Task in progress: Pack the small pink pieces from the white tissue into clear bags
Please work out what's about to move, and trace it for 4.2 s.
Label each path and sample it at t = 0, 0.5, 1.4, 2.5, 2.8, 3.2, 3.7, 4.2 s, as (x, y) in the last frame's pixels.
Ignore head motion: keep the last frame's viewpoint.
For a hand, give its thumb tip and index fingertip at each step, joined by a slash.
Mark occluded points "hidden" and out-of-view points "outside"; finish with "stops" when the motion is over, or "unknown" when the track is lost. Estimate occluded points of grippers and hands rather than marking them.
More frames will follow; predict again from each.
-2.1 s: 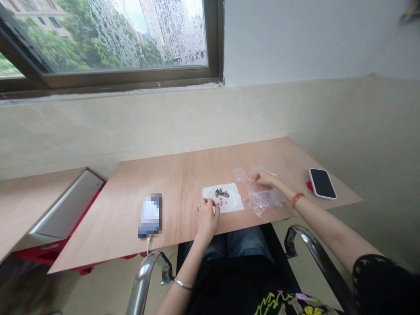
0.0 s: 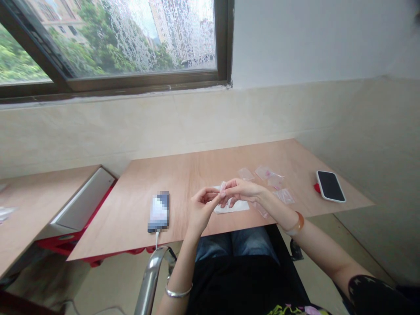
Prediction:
small clear plastic bag: (222, 194) (225, 199) (231, 216) (232, 218) (237, 221) (239, 224) stops
left hand: (224, 195)/(221, 196) (225, 200)/(227, 197) (232, 212)/(233, 211) (238, 222)/(240, 220) (239, 219)/(237, 217) (241, 218)/(241, 216) (241, 218)/(244, 226) (240, 216)/(243, 229)
right hand: (222, 196)/(222, 197) (223, 195)/(222, 200) (232, 209)/(233, 210) (233, 215)/(229, 217) (238, 214)/(236, 215) (238, 211)/(239, 217) (241, 216)/(240, 219) (241, 217)/(240, 222)

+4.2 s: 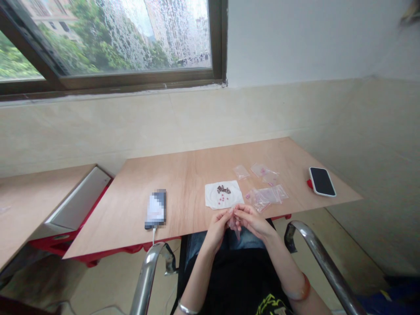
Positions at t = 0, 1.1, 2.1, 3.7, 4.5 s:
small clear plastic bag: (234, 221) (229, 213) (237, 201) (238, 171) (243, 174)
left hand: (234, 210)/(237, 223) (223, 218)/(229, 203) (233, 198)/(234, 195) (214, 184)/(214, 191) (213, 184)/(217, 187)
right hand: (235, 212)/(235, 217) (233, 208)/(231, 207) (225, 205)/(247, 186) (235, 176)/(239, 170) (240, 176)/(246, 170)

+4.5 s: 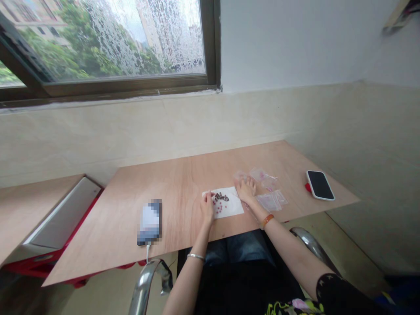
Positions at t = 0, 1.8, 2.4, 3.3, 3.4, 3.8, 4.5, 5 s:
small clear plastic bag: hidden (257, 207) (251, 213) (239, 215) (239, 215) (236, 216) stops
left hand: (211, 192)/(215, 196) (221, 206)/(222, 204) (250, 214)/(255, 213) (240, 214)/(242, 210) (240, 213)/(243, 212) (235, 209)/(236, 214) (235, 211)/(232, 221) (230, 215)/(235, 215)
right hand: (239, 182)/(244, 175) (262, 212)/(266, 214) (248, 199)/(252, 213) (237, 208)/(235, 213) (237, 207)/(236, 213) (238, 207)/(236, 214) (233, 210)/(235, 216) (233, 213)/(237, 220)

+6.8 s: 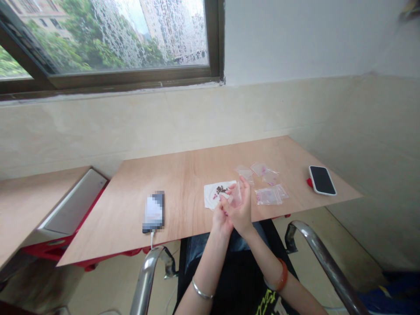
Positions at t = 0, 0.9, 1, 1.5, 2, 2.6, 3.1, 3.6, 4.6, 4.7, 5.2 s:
small clear plastic bag: (235, 193) (248, 178) (246, 178) (246, 182) (248, 185) stops
small clear plastic bag: (266, 196) (266, 196) (266, 196) (266, 196) (266, 196) (267, 195) (271, 186) (236, 212) (231, 204) (235, 204) (236, 209)
small clear plastic bag: hidden hidden hidden hidden hidden (269, 196) (270, 192) (240, 218) (251, 217) (252, 217) (261, 209)
bunch of small pink pieces: (224, 211) (213, 196) (212, 194) (211, 192) (214, 195) (218, 197) stops
left hand: (227, 195)/(229, 191) (208, 193)/(211, 192) (207, 193)/(210, 191) (208, 194)/(210, 190) (207, 194)/(210, 190) (203, 197)/(207, 194) (217, 195)/(220, 193) (236, 207)/(237, 202) (227, 207)/(223, 202) (230, 208)/(225, 202) (236, 210)/(236, 203)
right hand: (223, 197)/(241, 177) (241, 177)/(255, 169) (240, 177)/(252, 169) (241, 180)/(246, 173) (269, 188)/(272, 181) (271, 197)/(279, 192) (269, 185)/(268, 186) (235, 209)/(234, 211) unknown

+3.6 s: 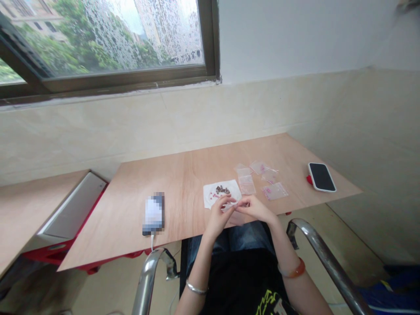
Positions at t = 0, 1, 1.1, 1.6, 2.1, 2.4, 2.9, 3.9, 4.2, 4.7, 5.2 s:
small clear plastic bag: (234, 213) (229, 205) (233, 205) (234, 209) (234, 208) (232, 208) (231, 207) (228, 212) (231, 217) (231, 218) (229, 213)
small clear plastic bag: (239, 218) (250, 217) (251, 217) (260, 210) stops
left hand: (235, 207)/(236, 202) (226, 207)/(222, 202) (229, 208)/(225, 203) (235, 210)/(235, 203) (231, 206)/(233, 206) (231, 205)/(233, 204) (229, 207)/(230, 201) (227, 205)/(227, 207) (233, 206)/(232, 216) (227, 203)/(227, 211) (224, 208)/(229, 207)

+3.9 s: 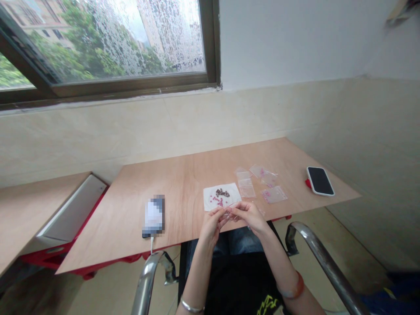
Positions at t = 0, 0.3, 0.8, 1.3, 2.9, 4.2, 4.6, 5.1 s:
small clear plastic bag: (228, 214) (231, 219) (231, 221) (230, 216) hidden (246, 191) stops
small clear plastic bag: (259, 210) (259, 210) (259, 210) (259, 210) (259, 210) (259, 210) (259, 210) (250, 219)
left hand: (227, 208)/(227, 210) (233, 209)/(232, 218) (228, 205)/(227, 213) (224, 210)/(229, 210) (223, 204)/(230, 198) (214, 205)/(220, 201) (213, 204)/(221, 202) (233, 210)/(232, 209)

